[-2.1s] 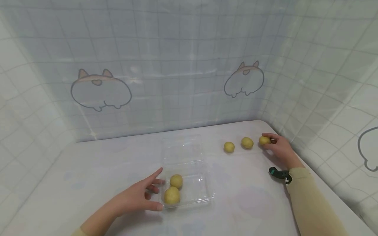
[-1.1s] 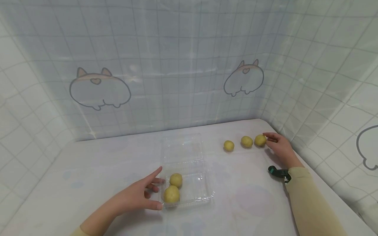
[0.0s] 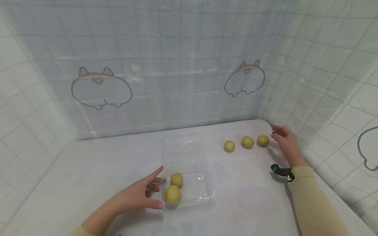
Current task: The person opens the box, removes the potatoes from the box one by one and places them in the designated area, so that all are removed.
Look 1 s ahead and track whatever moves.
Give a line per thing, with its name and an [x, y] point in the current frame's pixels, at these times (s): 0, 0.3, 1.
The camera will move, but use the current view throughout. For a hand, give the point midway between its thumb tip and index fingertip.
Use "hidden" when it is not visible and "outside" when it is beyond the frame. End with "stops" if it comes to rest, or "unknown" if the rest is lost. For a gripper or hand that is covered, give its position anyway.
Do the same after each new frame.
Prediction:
right hand: [268, 131] [262, 125] [236, 127]

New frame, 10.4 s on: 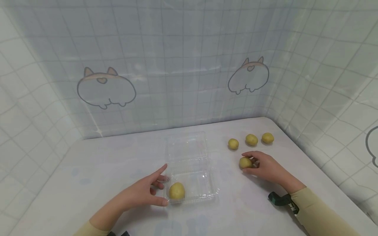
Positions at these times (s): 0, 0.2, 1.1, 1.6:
right hand: [239, 165] [239, 165] [244, 147] [221, 152]

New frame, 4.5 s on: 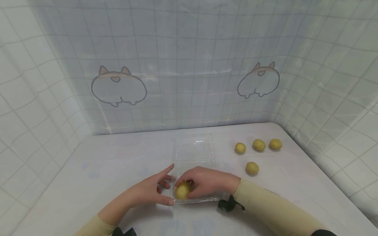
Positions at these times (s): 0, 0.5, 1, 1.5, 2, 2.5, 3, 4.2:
larger yellow potato: [182, 190] [186, 181] [194, 172] [202, 168] [213, 163] [224, 161] [235, 158] [268, 158]
right hand: [176, 195] [179, 185] [188, 175] [196, 170] [207, 165] [218, 164] [229, 160] [262, 159]

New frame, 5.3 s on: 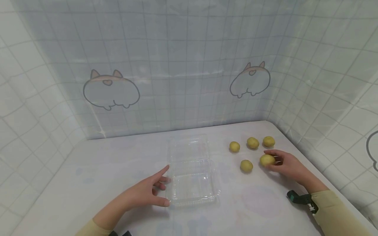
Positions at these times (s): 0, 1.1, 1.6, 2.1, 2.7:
left hand: [162, 184] [163, 183] [162, 181] [161, 179] [159, 171]

